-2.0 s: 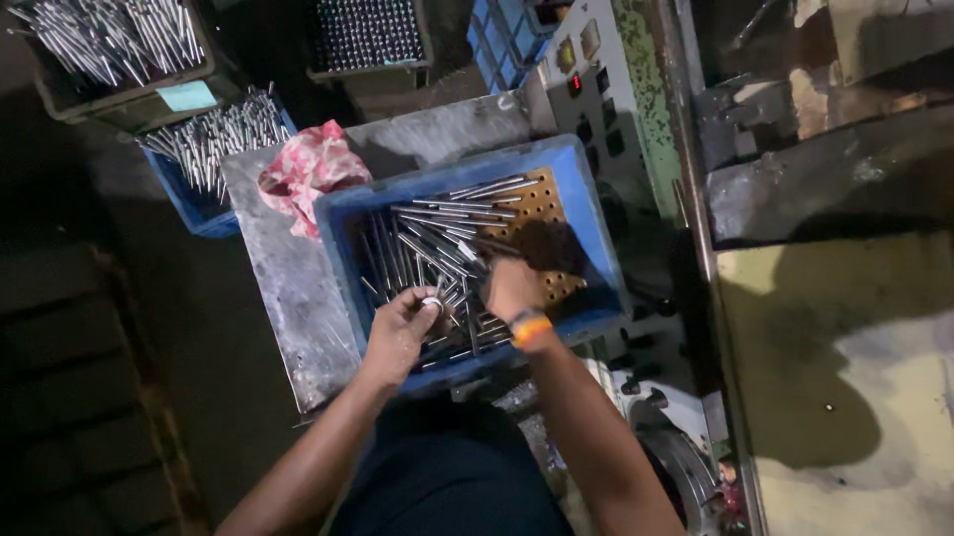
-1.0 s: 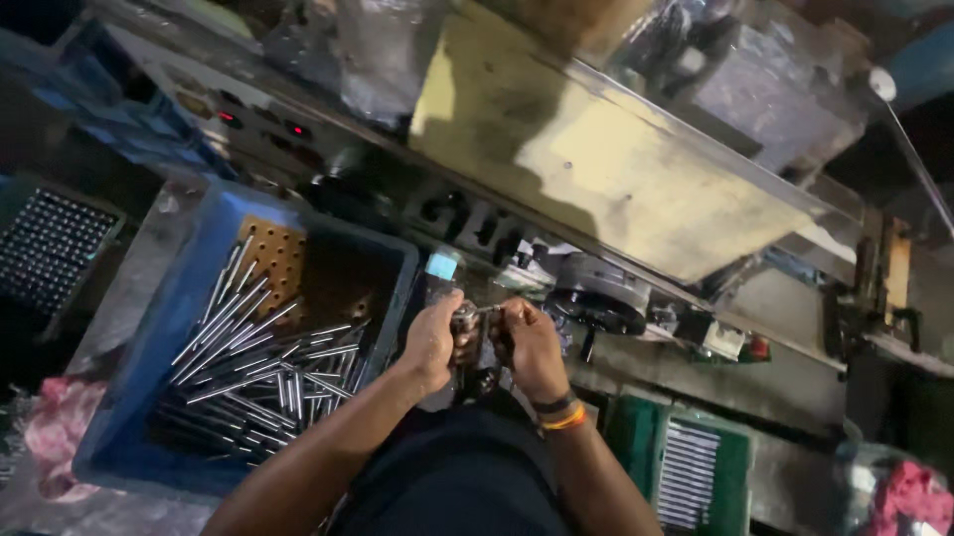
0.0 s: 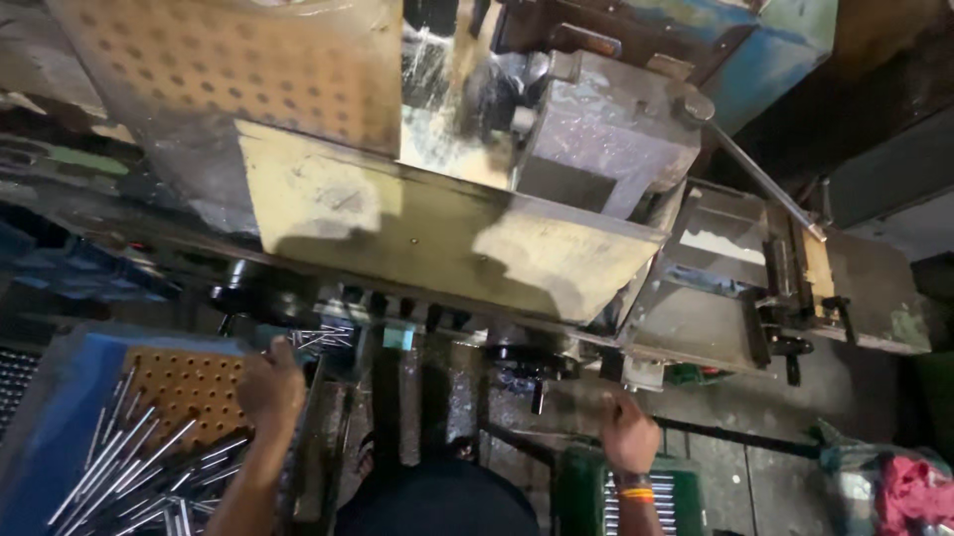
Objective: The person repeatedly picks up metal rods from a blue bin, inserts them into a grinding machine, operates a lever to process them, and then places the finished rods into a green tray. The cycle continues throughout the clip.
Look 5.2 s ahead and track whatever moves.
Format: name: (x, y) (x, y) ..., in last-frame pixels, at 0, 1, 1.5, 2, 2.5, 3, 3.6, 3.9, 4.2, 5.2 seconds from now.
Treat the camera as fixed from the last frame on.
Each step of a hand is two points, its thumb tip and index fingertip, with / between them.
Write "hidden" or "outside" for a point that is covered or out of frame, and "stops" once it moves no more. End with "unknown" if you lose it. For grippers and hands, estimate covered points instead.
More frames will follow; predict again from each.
steel rod: hidden hidden hidden hidden (492, 109) (482, 93) (471, 81) (466, 87) (467, 72) hidden
steel rod: hidden hidden (470, 58) (470, 58) (485, 83) (463, 88) (462, 91) (460, 96) (460, 84) (608, 414)
small metal clamp collar: hidden hidden hidden hidden hidden (448, 72) (435, 66) (429, 74) (427, 58) hidden
small metal clamp collar: hidden hidden (433, 49) (433, 49) (441, 67) (434, 80) (420, 84) (415, 92) (412, 68) (699, 460)
long steel lever: (763, 179) (763, 179) (763, 179) (763, 179) (749, 191) (740, 193) (740, 195) (742, 199) (762, 202) hidden
left hand: (284, 335)/(276, 361) (280, 323)/(267, 352) (278, 330)/(277, 347) (503, 58)/(515, 80) (474, 62)/(474, 71) (457, 65)/(455, 69) (441, 61)/(445, 60) (436, 62)/(439, 61) (433, 53)/(439, 63) (735, 483)/(719, 488)
right hand: (606, 399)/(610, 398) (624, 399)/(627, 405) (618, 407)/(622, 417) (663, 323)/(662, 331) (776, 249)/(795, 228) (768, 243)/(788, 236) (765, 250)/(784, 244) (762, 256)/(804, 234) (738, 326)/(760, 294) outside

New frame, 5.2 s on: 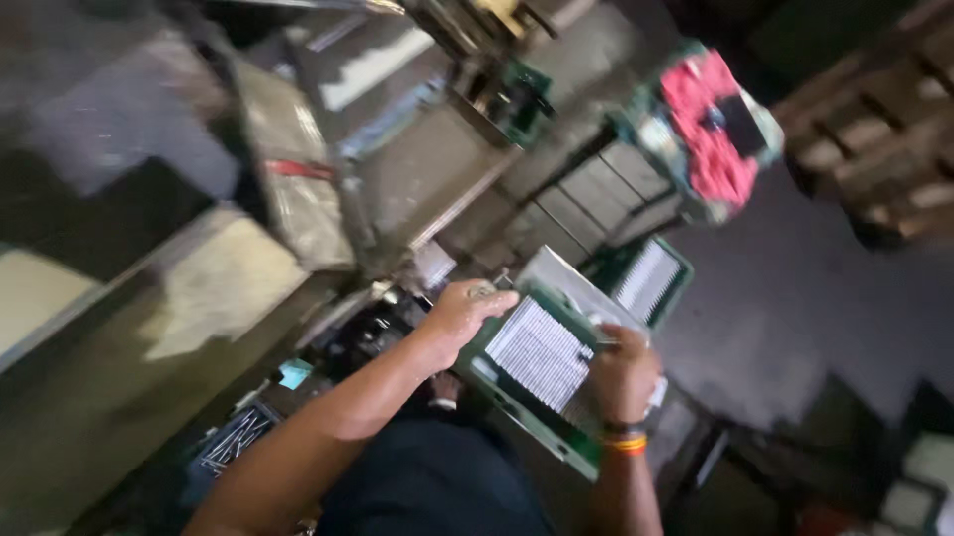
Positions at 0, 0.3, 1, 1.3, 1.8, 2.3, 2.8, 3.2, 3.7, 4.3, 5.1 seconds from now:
steel rod: (393, 321) (522, 360) (549, 381) (544, 373) (528, 364) (527, 333) (525, 320) (524, 311) (506, 310) hidden hidden
small metal clamp collar: (483, 290) (508, 322) (532, 312) (530, 316) (526, 321) (523, 327) (544, 317) (522, 305) (335, 326) outside outside
flat metal snap gauge: (653, 390) (652, 375) (567, 341) (584, 346) (647, 358) (636, 357) (637, 367) (637, 367) (637, 367) hidden hidden
left hand: (512, 291)/(509, 303) (534, 319)/(527, 329) (554, 300)/(540, 337) (545, 298)/(535, 333) (531, 293)/(518, 327) (551, 327)/(537, 343) (565, 300)/(540, 319) (505, 267)/(512, 293) (312, 309)/(323, 325) outside outside
right hand: (612, 351)/(607, 329) (645, 375)/(657, 382) (556, 353)/(556, 345) (573, 362)/(572, 350) (641, 371)/(645, 365) (627, 355)/(636, 352) (570, 319)/(560, 345) (533, 334)/(531, 323) (501, 310)/(506, 298) (410, 328)/(416, 309) outside

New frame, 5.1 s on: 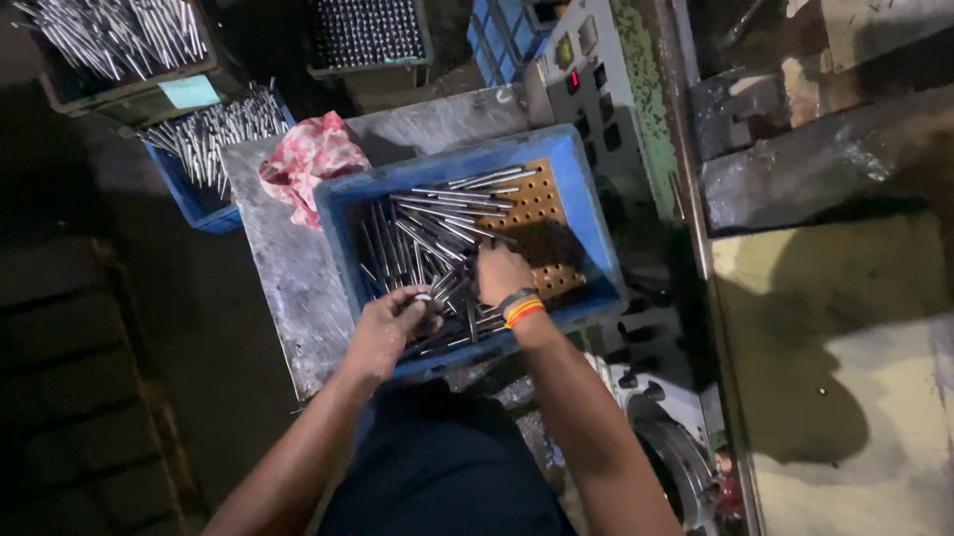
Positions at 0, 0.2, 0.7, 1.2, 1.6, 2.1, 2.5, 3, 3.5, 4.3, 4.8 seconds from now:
steel rod: hidden hidden (533, 300) (620, 395) (661, 441) (757, 510) outside outside outside outside outside
small metal clamp collar: (425, 301) (440, 289) (481, 276) (625, 372) (671, 443) (725, 514) outside outside outside outside outside
left hand: (420, 301)/(430, 289) (435, 290)/(445, 284) (480, 286)/(491, 280) (617, 353)/(627, 372) (677, 417)/(666, 437) (740, 507)/(701, 508) outside outside outside outside outside
right hand: (481, 277)/(485, 252) (485, 286)/(487, 268) (550, 298)/(545, 283) (628, 419)/(622, 412) (710, 482)/(686, 464) outside/(719, 528) outside outside outside outside outside

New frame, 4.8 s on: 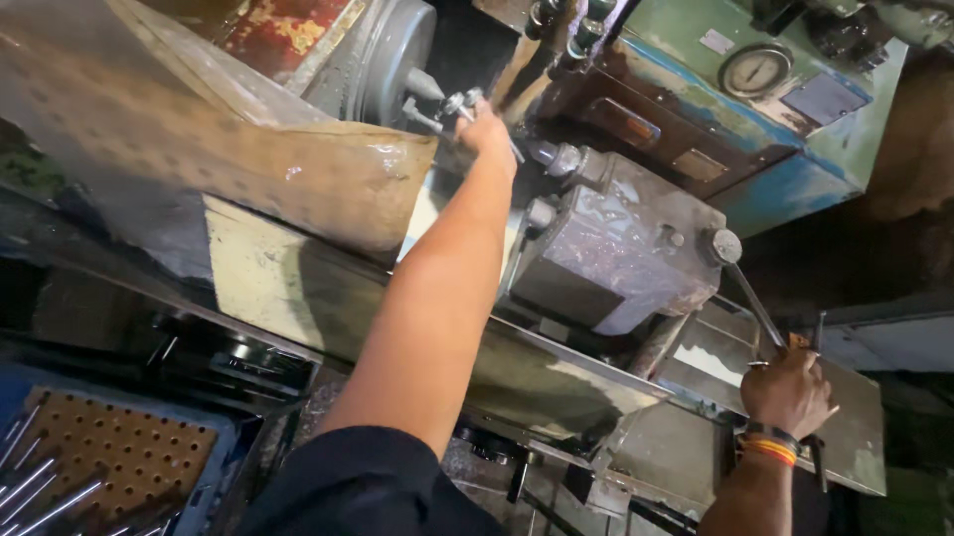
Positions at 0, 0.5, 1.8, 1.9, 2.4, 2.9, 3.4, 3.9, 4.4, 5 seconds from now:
steel rod: (492, 134) (474, 138) (624, 184) (680, 277) outside outside outside outside outside outside
steel rod: (505, 140) (486, 127) (557, 144) (557, 144) hidden hidden hidden hidden hidden hidden
small metal clamp collar: (452, 104) (431, 121) (677, 169) (723, 178) outside outside outside outside outside hidden
small metal clamp collar: (473, 100) (449, 102) (544, 135) (544, 135) hidden hidden hidden hidden hidden hidden
long steel lever: (757, 307) (755, 307) (807, 357) stops
left hand: (475, 104)/(476, 106) (456, 105)/(460, 101) (686, 111)/(680, 120) (732, 208)/(720, 224) outside outside outside outside outside outside
right hand: (774, 361)/(796, 360) (773, 371)/(795, 363) (583, 534)/(590, 515) (579, 535)/(589, 512) outside outside outside outside outside outside

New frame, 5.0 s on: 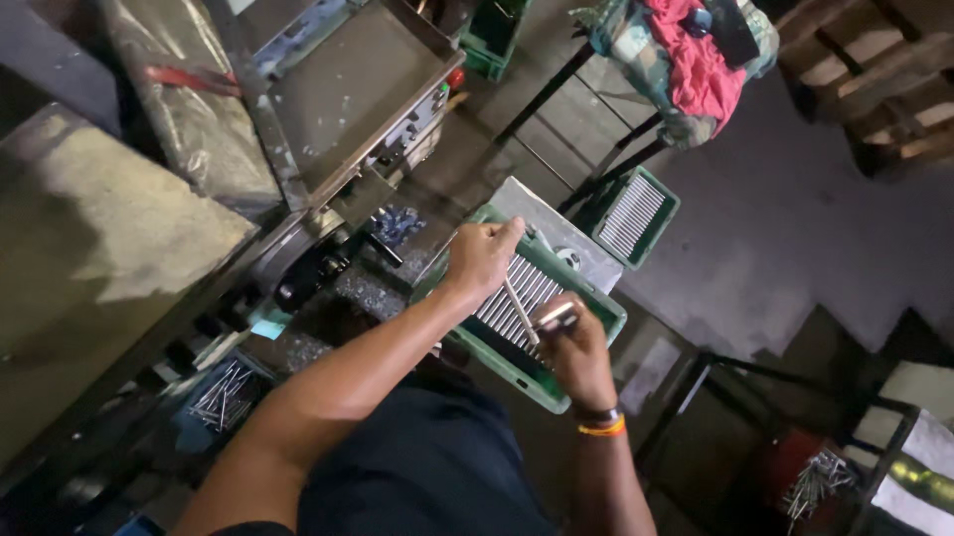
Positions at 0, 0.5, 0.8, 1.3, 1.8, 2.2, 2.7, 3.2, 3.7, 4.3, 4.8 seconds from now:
steel rod: (516, 302) (522, 303) (496, 317) (503, 295) (510, 270) (486, 280) hidden hidden hidden hidden hidden
steel rod: hidden hidden hidden hidden hidden hidden hidden hidden hidden (142, 519) (224, 429)
small metal clamp collar: hidden hidden hidden (509, 291) (506, 251) (370, 242) (193, 405) outside outside outside (221, 429)
flat metal snap gauge: (555, 316) (565, 320) (617, 310) (626, 324) stops
left hand: (522, 224)/(505, 263) (515, 232)/(500, 264) (507, 246)/(498, 275) (527, 275)/(503, 296) (491, 207)/(501, 242) (344, 212)/(368, 242) (157, 387)/(183, 405) outside outside outside (199, 409)/(220, 435)
right hand: (551, 328)/(548, 319) (561, 322)/(559, 318) (615, 315)/(629, 313) (531, 294)/(518, 300) (516, 273)/(521, 282) (498, 274)/(498, 269) (469, 268)/(480, 236) (232, 396)/(217, 395) outside (147, 520)/(149, 512) (248, 391)/(245, 411)

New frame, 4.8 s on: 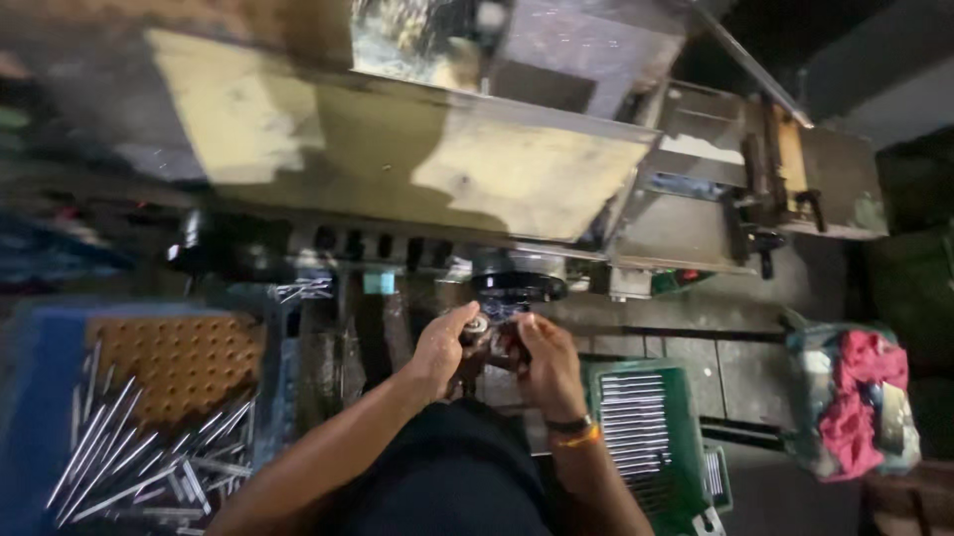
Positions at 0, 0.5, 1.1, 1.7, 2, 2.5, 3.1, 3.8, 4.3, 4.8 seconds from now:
steel rod: hidden hidden outside outside (434, 2) outside outside (569, 141) (738, 305) (697, 462)
steel rod: (479, 328) (503, 201) (540, 15) (453, 12) (453, 25) outside outside hidden hidden hidden
small metal clamp collar: (477, 326) (599, 344) (503, 172) (419, 24) outside outside outside hidden hidden hidden
small metal clamp collar: hidden hidden outside outside outside outside outside outside (784, 274) (695, 404)
long steel lever: (750, 67) (750, 67) (750, 67) (725, 61) (709, 70) (718, 71) (735, 93) (718, 91) (718, 91) hidden
flat metal snap gauge: (708, 523) hidden hidden hidden hidden hidden hidden hidden outside (694, 483)
left hand: (468, 305)/(471, 329) (599, 353)/(568, 354) outside outside outside outside outside outside (761, 277)/(745, 300) (709, 409)/(688, 431)
right hand: (526, 318)/(508, 327) (606, 328)/(608, 346) (700, 234)/(694, 253) (750, 113)/(768, 83) (737, 122)/(755, 108) (742, 118)/(758, 99) (754, 165)/(801, 128) (594, 329)/(604, 307) (717, 474)/(721, 462) (710, 495)/(715, 489)

